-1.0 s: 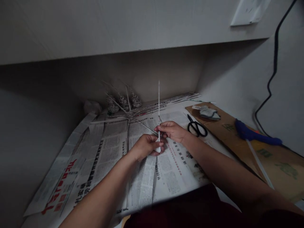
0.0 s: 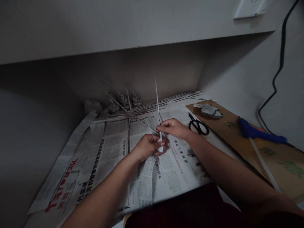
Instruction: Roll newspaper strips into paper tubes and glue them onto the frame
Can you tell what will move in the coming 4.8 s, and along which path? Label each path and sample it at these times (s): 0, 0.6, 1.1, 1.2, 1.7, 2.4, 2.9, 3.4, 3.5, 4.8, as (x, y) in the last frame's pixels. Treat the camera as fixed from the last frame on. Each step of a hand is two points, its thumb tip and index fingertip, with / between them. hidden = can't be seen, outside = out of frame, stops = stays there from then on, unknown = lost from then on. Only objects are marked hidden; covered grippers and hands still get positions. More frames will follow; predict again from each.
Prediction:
newspaper strip rolled into a thin tube: (159, 118) (158, 117) (159, 116) (159, 113) (161, 113) (161, 113) (164, 112) (163, 110) (165, 111) (162, 108)
right hand: (158, 128)/(157, 131) (160, 123)/(155, 130) (159, 128)/(156, 131) (159, 129)/(158, 131) (159, 126)/(159, 129) (160, 125)/(159, 128) (161, 124)/(161, 126) (161, 124)/(160, 127) (162, 123)/(160, 126) (161, 126)/(159, 131)

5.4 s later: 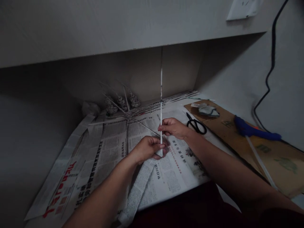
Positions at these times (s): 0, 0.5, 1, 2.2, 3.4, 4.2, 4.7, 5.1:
newspaper strip rolled into a thin tube: (161, 104) (161, 111) (162, 110) (169, 116) (170, 112) (175, 105) (154, 102) (145, 100)
left hand: (168, 146)/(168, 148) (167, 145)/(165, 148) (168, 147)/(167, 150) (171, 155)/(169, 157) (171, 154)/(171, 154) (168, 153)/(168, 151) (163, 143)/(160, 143) (160, 138)/(153, 138)

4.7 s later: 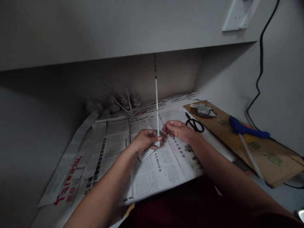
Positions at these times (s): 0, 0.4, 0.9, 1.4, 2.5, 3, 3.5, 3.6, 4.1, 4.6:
newspaper strip rolled into a thin tube: (157, 101) (148, 99) (160, 102) (170, 102) (170, 104) (175, 103) (175, 102) (175, 102) (176, 104) (178, 106)
left hand: (165, 138)/(162, 139) (162, 134)/(155, 135) (167, 142)/(164, 142) (170, 148)/(168, 148) (171, 151)/(171, 150) (170, 151)/(170, 150) (170, 152)/(171, 150) stops
right hand: (166, 126)/(164, 129) (156, 140)/(157, 140) (164, 126)/(160, 129) (165, 127)/(163, 131) (168, 124)/(166, 127) (168, 123)/(166, 126) (168, 122)/(166, 126) (169, 122)/(166, 126) (167, 121)/(168, 126) (172, 117)/(170, 122)

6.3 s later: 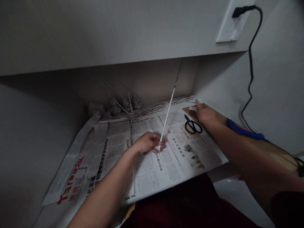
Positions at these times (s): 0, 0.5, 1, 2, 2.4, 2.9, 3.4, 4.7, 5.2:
newspaper strip rolled into a thin tube: (171, 103) (169, 101) (179, 103) (186, 145) (167, 147) (168, 161) (164, 163) (159, 155) (160, 158)
left hand: (166, 144)/(166, 143) (165, 145)/(165, 141) (158, 139)/(156, 138) (123, 124)/(123, 123) (120, 123)/(121, 124) (121, 123)/(122, 124) (124, 124)/(125, 124) (132, 126)/(133, 126) (132, 127)/(134, 127)
right hand: (196, 112)/(197, 108) (163, 119)/(159, 121) (164, 118)/(167, 122) (148, 134)/(141, 140) (169, 150)/(168, 144) (163, 168)/(163, 165) (164, 160)/(162, 174) (148, 149)/(148, 159) (152, 147)/(153, 158)

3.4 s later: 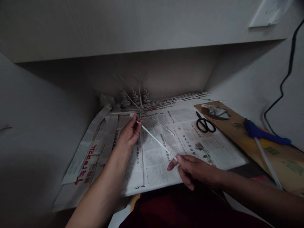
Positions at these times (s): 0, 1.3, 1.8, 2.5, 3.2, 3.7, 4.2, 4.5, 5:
newspaper strip rolled into a thin tube: (176, 159) (170, 151) (171, 153) (171, 154) (162, 139) (162, 138) (169, 154) (174, 151) (176, 155)
left hand: (135, 117)/(136, 117) (143, 119)/(144, 120) (143, 121)/(145, 120) (144, 121)/(147, 120) (144, 120)/(148, 121) (145, 120)/(148, 121) (140, 118)/(144, 120) (125, 114)/(131, 115) (124, 115)/(129, 115)
right hand: (176, 156)/(172, 170) (160, 144)/(159, 153) (163, 142)/(164, 152) (163, 141)/(162, 151) (157, 137)/(159, 144) (155, 139)/(160, 141) (158, 136)/(156, 147) (175, 155)/(176, 154) (182, 160)/(178, 168)

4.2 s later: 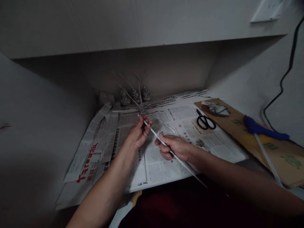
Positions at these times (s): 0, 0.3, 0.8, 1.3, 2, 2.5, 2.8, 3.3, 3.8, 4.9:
newspaper strip rolled into a thin tube: (171, 151) (176, 147) (178, 152) (180, 155) (174, 148) (173, 145) (172, 145) (172, 148) (163, 135) (174, 143)
left hand: (142, 115)/(145, 118) (127, 112)/(132, 113) (125, 112)/(130, 113) (127, 112)/(132, 112) (134, 115)/(138, 115) (138, 116)/(141, 116) (139, 116)/(143, 117) (140, 116)/(143, 117) (145, 117)/(149, 118) (145, 119)/(146, 116)
right hand: (160, 133)/(158, 144) (177, 152)/(178, 150) (184, 156)/(180, 164) (184, 152)/(178, 167) (170, 147)/(169, 152) (162, 140)/(162, 147) (159, 138)/(160, 144) (158, 133)/(158, 143) (157, 133)/(159, 138) (174, 140)/(176, 151)

